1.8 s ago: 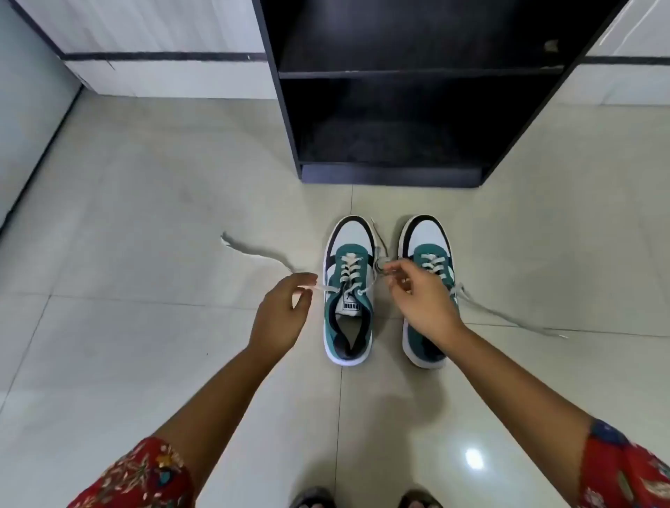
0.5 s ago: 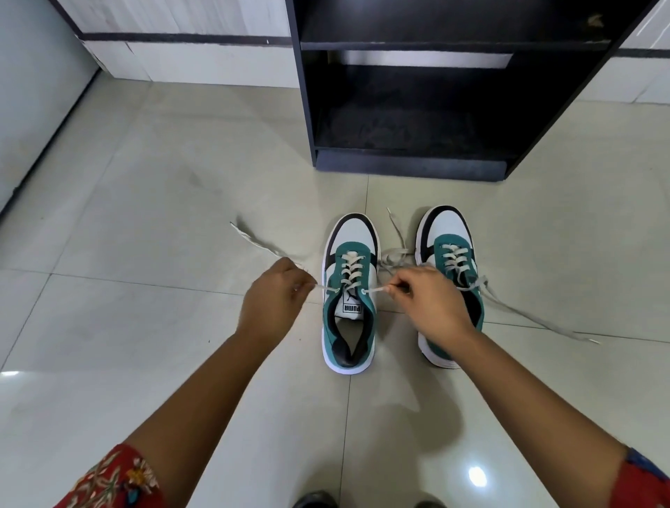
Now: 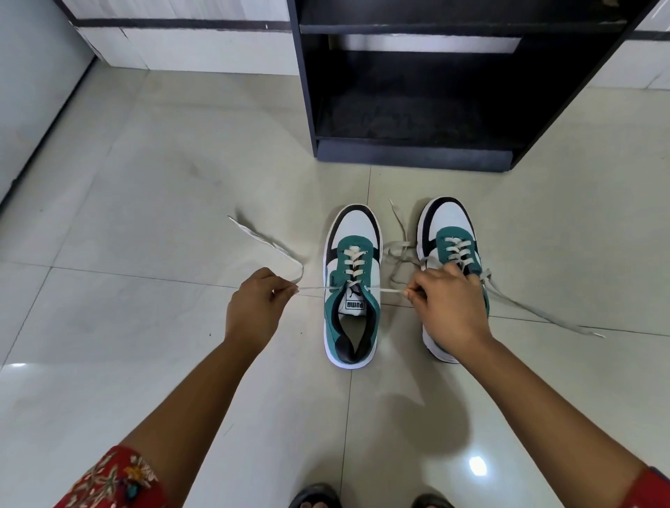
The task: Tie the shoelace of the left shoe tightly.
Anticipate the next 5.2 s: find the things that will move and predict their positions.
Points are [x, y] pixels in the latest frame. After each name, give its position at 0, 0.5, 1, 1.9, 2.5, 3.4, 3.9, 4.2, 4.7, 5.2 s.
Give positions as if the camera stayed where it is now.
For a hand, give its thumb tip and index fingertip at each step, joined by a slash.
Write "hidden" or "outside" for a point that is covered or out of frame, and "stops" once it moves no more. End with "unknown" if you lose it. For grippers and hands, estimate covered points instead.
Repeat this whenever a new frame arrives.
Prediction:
left hand: [293, 285]/[294, 288] [318, 266]/[327, 291] [340, 270]/[347, 279] [326, 283]/[342, 281] [322, 252]/[341, 242] [341, 253]/[338, 279] [279, 255]/[268, 278] [308, 288]/[313, 268] [324, 282]/[323, 284] [330, 280]/[341, 271]
right hand: [408, 285]/[412, 289] [388, 275]/[380, 297] [367, 275]/[372, 293] [367, 281]/[373, 295] [386, 249]/[371, 264] [348, 266]/[347, 263] [454, 274]/[460, 278] [424, 279]/[435, 270] [384, 292]/[397, 302] [365, 287]/[362, 253]

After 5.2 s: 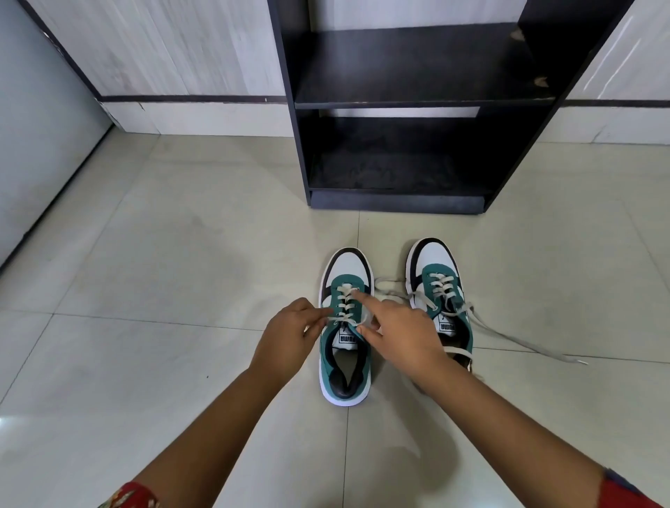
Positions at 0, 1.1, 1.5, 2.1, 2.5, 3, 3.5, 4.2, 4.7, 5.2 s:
left hand: [325, 315]/[334, 307] [312, 291]/[323, 309] [328, 287]/[346, 284] [340, 297]/[339, 305] [335, 306]/[338, 302] [338, 306]/[329, 305] [325, 303]/[329, 309] [302, 311]/[294, 321] [301, 298]/[293, 311] [303, 302]/[286, 322]
right hand: [357, 320]/[353, 289] [371, 301]/[367, 321] [361, 294]/[342, 285] [349, 303]/[346, 299] [350, 296]/[343, 306] [357, 286]/[359, 315] [362, 316]/[356, 320] [378, 314]/[368, 319] [373, 299]/[392, 322] [373, 312]/[384, 326]

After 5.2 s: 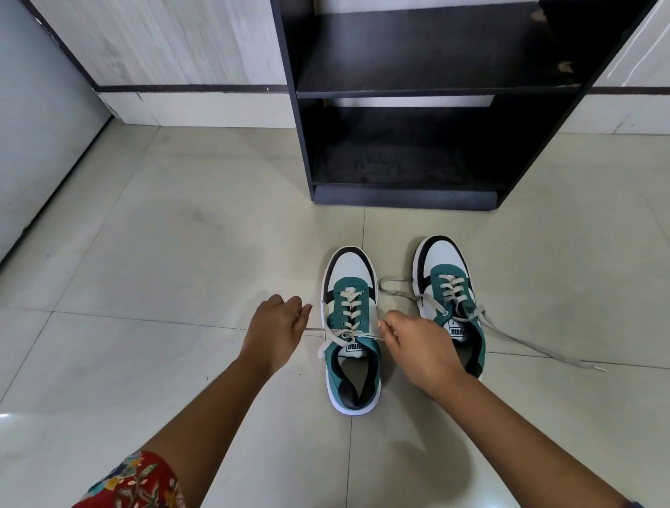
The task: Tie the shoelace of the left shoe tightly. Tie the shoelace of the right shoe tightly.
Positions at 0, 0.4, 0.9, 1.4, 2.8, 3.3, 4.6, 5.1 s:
teal, white and black laced sneaker: [351, 329] [350, 330] [351, 332] [321, 293] [327, 291] stops
teal, white and black laced sneaker: [448, 311] [448, 311] [448, 311] [448, 311] [445, 327] [443, 326] [442, 328] [456, 330]
left hand: [305, 305]/[288, 324] [296, 307]/[303, 325] [347, 359]/[328, 329] [300, 303]/[299, 290] [418, 307]/[424, 305] [408, 306]/[406, 312] [433, 307]/[429, 314] [452, 299]/[455, 312]
right hand: [379, 317]/[390, 331] [375, 328]/[399, 337] [368, 365]/[373, 328] [323, 316]/[338, 289] [482, 329]/[476, 325] [493, 330]/[498, 340] [466, 318]/[468, 318] [471, 309]/[464, 305]

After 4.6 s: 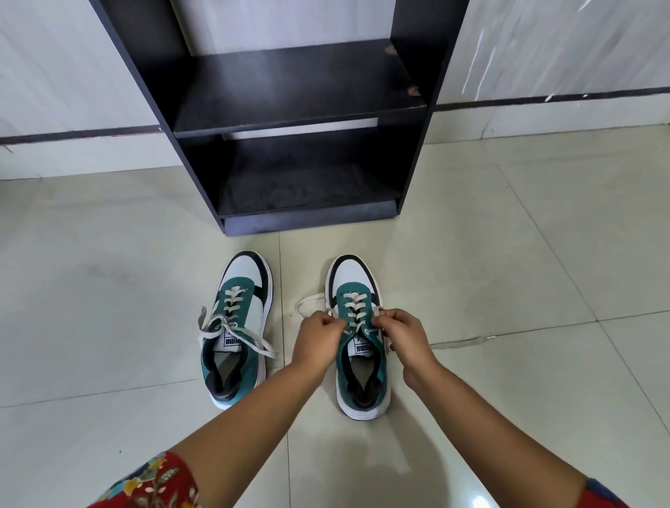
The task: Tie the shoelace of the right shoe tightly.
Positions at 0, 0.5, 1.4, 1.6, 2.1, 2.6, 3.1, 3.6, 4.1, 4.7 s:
left hand: [344, 317]/[342, 325] [350, 308]/[357, 319] [333, 284]/[328, 308] [337, 296]/[328, 318] [330, 311]/[335, 311] [326, 329]/[334, 310] [329, 328]/[327, 326] [320, 319]/[321, 332] [319, 305]/[325, 316] [320, 308]/[338, 318]
right hand: [375, 321]/[375, 322] [367, 314]/[358, 311] [398, 282]/[391, 289] [429, 277]/[452, 301] [382, 331]/[387, 337] [388, 335]/[380, 318] [381, 331]/[386, 338] [383, 328]/[386, 329] [387, 305]/[388, 323] [390, 309]/[386, 324]

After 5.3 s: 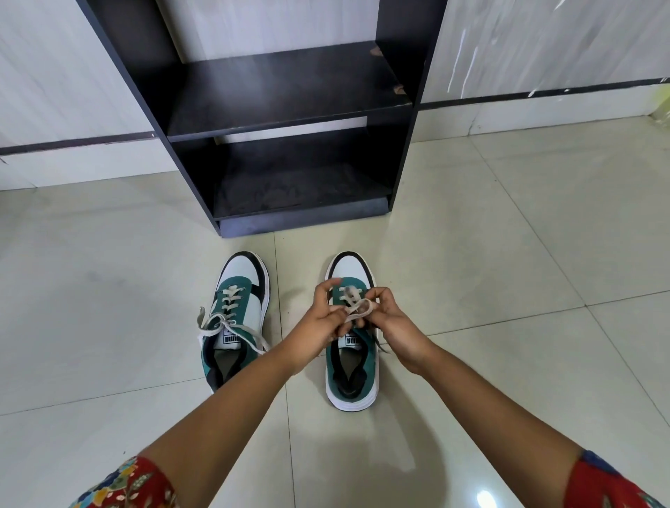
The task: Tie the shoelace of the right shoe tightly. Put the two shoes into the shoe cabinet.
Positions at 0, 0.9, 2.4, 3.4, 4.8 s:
left hand: [345, 307]/[351, 286] [338, 312]/[348, 311] [348, 310]/[343, 313] [302, 310]/[302, 314] [251, 409]/[232, 367]
right hand: [360, 308]/[364, 301] [355, 309]/[350, 311] [351, 316]/[365, 325] [400, 319]/[409, 325] [351, 397]/[355, 369]

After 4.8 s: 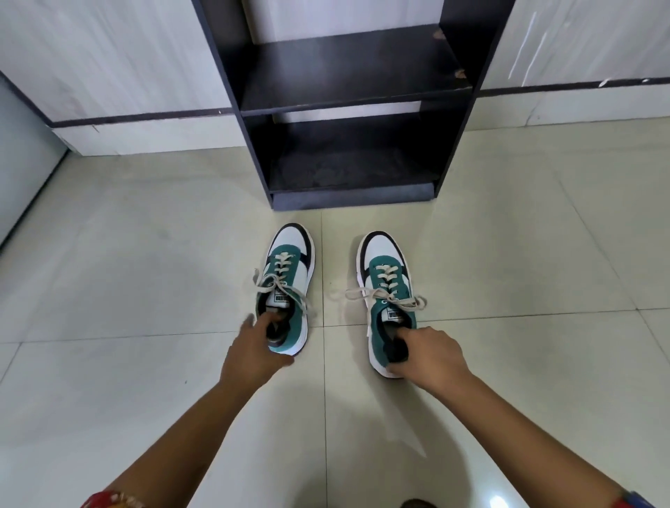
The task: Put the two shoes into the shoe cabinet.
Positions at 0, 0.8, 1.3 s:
teal, white and black laced sneaker: [285, 290] [294, 131] outside
teal, white and black laced sneaker: [386, 304] [407, 133] outside
left hand: [296, 358]/[281, 322] [288, 231]/[267, 222] outside
right hand: [387, 359]/[391, 337] [423, 224]/[451, 207] outside

